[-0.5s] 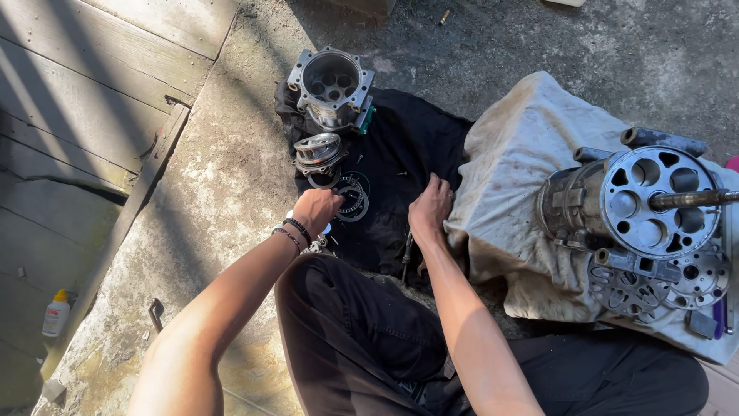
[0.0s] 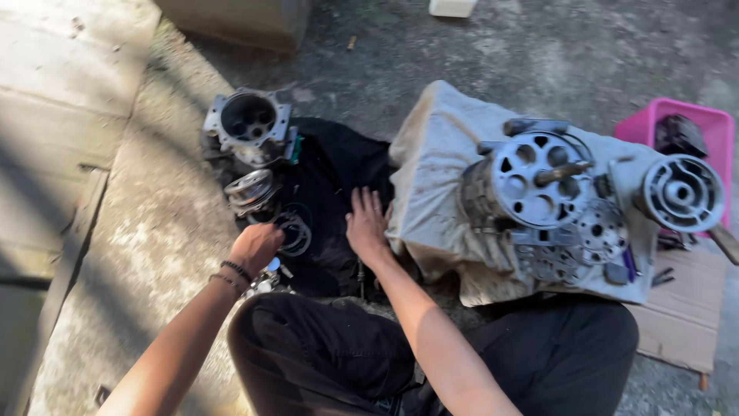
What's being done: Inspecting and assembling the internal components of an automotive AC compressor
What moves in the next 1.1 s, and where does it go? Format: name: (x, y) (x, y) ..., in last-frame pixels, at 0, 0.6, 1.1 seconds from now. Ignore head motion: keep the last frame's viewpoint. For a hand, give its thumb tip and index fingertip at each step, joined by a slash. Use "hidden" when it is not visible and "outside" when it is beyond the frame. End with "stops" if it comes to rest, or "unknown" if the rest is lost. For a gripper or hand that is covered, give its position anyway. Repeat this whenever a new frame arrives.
left hand: (273, 240)/(273, 244) (322, 217)/(330, 187) (319, 237)/(328, 209)
right hand: (349, 219)/(354, 191) (332, 225)/(353, 195) (345, 233)/(363, 205)

